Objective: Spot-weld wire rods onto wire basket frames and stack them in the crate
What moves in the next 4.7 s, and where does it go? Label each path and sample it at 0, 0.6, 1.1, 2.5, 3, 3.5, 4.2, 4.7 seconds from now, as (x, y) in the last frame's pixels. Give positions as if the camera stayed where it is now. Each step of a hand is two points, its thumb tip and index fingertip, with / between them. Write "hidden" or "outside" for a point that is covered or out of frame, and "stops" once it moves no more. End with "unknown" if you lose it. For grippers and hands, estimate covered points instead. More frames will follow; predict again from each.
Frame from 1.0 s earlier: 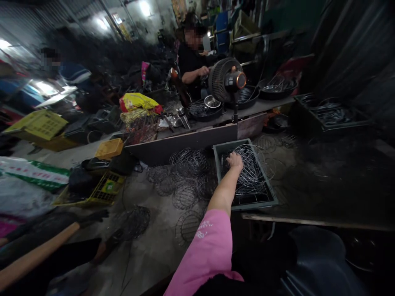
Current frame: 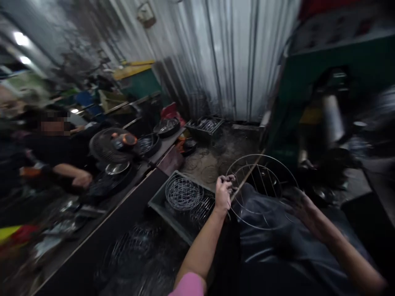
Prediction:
round wire basket frame with parallel bars: (260, 191) (326, 228) (324, 236) (323, 240) (318, 241) (320, 242) (334, 244) (324, 242)
thin wire ring: hidden hidden hidden (387, 204) (363, 202) (351, 201) (346, 186) (347, 242)
left hand: (231, 184)/(227, 180) (284, 188)/(285, 183) (287, 200)/(284, 197) (286, 215)/(281, 205) (285, 217)/(279, 206) (286, 218)/(281, 207) (297, 232)/(293, 214) (269, 202)/(284, 208)
right hand: (306, 199)/(298, 191) (370, 209)/(342, 204) (358, 212)/(345, 212) outside/(385, 238) outside/(379, 236) outside outside/(392, 196) outside

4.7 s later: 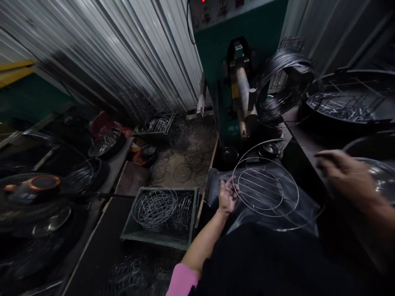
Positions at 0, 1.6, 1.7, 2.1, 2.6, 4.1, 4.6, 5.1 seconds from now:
round wire basket frame with parallel bars: (264, 191) (265, 180) (266, 179) (269, 179) (270, 169) (261, 172) (250, 156) (250, 146)
thin wire ring: (275, 183) (269, 174) (270, 174) (271, 173) (272, 163) (262, 164) (250, 149) (250, 140)
right hand: (307, 166)/(303, 163) (287, 190)/(285, 185) (288, 190)/(284, 187) (288, 184)/(283, 182) (292, 164)/(287, 163) (273, 166)/(273, 169) (260, 147)/(262, 150) (258, 138)/(261, 142)

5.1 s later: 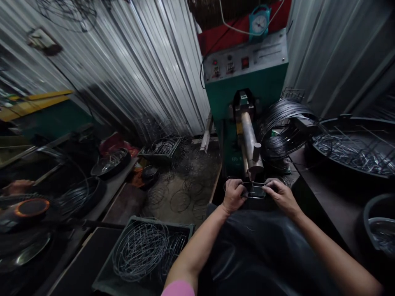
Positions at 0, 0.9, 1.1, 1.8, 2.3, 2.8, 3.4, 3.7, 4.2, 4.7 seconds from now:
round wire basket frame with parallel bars: (254, 192) (255, 193) (256, 191) (254, 194) (257, 194) (258, 195) (253, 196) (253, 194) (259, 195) (270, 201)
thin wire ring: (254, 185) (255, 187) (256, 183) (254, 185) (255, 185) (258, 189) (255, 190) (255, 188) (260, 190) (272, 197)
left hand: (246, 192)/(244, 191) (245, 193)/(244, 192) (244, 190)/(244, 190) (244, 189)/(243, 189) (245, 190)/(243, 188) (246, 196)/(241, 184) (272, 213)/(262, 202) (280, 206)/(260, 195) (279, 201)/(273, 200) (284, 211)/(278, 209)
right hand: (263, 186)/(266, 190) (263, 187)/(267, 190) (262, 183)/(266, 187) (261, 181)/(265, 184) (267, 187)/(269, 186) (254, 232)/(252, 231) (265, 244)/(258, 242) outside (308, 216)/(306, 205) (295, 215)/(299, 210)

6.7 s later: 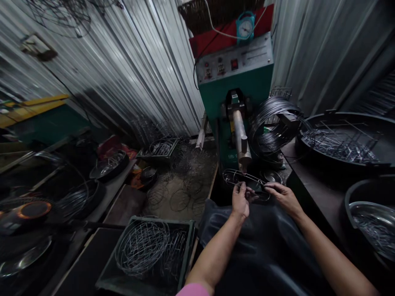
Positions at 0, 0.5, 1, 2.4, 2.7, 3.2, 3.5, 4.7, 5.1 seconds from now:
round wire basket frame with parallel bars: (248, 186) (244, 184) (245, 183) (245, 185) (243, 186) (239, 186) (239, 186) (248, 186) (245, 186)
thin wire ring: (248, 183) (244, 181) (245, 180) (245, 183) (243, 183) (239, 183) (239, 183) (248, 183) (245, 184)
left hand: (245, 184)/(243, 185) (234, 175)/(235, 178) (263, 204)/(247, 189) (250, 187)/(241, 185) (245, 185)/(236, 185) (234, 184)/(229, 186) (233, 184)/(229, 185) (262, 197)/(255, 194) (248, 189)/(241, 187)
right hand: (265, 188)/(264, 187) (251, 176)/(251, 177) (272, 193)/(272, 192) (253, 178)/(250, 179) (266, 188)/(265, 185) (254, 184)/(254, 182) (252, 182)/(253, 184) (270, 194)/(269, 193) (254, 184)/(252, 183)

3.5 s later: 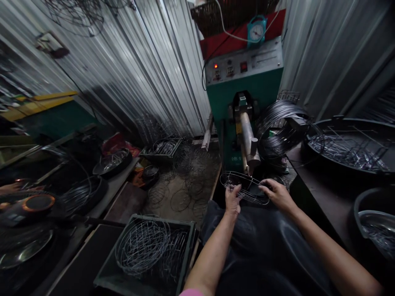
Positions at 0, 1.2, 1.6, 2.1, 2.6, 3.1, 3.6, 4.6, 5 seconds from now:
round wire basket frame with parallel bars: (245, 188) (253, 189) (251, 189) (252, 186) (251, 190) (246, 188) (253, 189) (251, 190) (248, 188)
thin wire ring: (245, 185) (253, 186) (251, 186) (252, 184) (251, 187) (246, 186) (252, 186) (251, 187) (248, 186)
left hand: (239, 186)/(234, 187) (268, 201)/(261, 197) (254, 192)/(246, 189) (251, 187)/(245, 185) (240, 184)/(236, 184) (236, 182)/(233, 183) (236, 180)/(235, 183) unknown
right hand: (258, 185)/(259, 187) (277, 198)/(275, 197) (261, 187)/(258, 186) (263, 186)/(262, 181) (264, 186)/(263, 188) (259, 181)/(260, 186) (256, 177)/(259, 182) (272, 198)/(267, 195) (265, 191)/(262, 191)

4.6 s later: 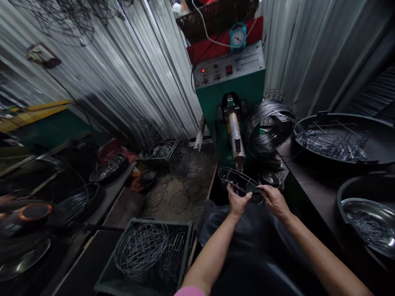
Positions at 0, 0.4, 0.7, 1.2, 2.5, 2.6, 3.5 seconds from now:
right hand: (260, 191)/(256, 189) (254, 185)/(252, 185) (249, 181)/(249, 183) (247, 176)/(247, 179) (249, 174)/(249, 176) (249, 174)/(249, 176) (246, 180)/(246, 182)

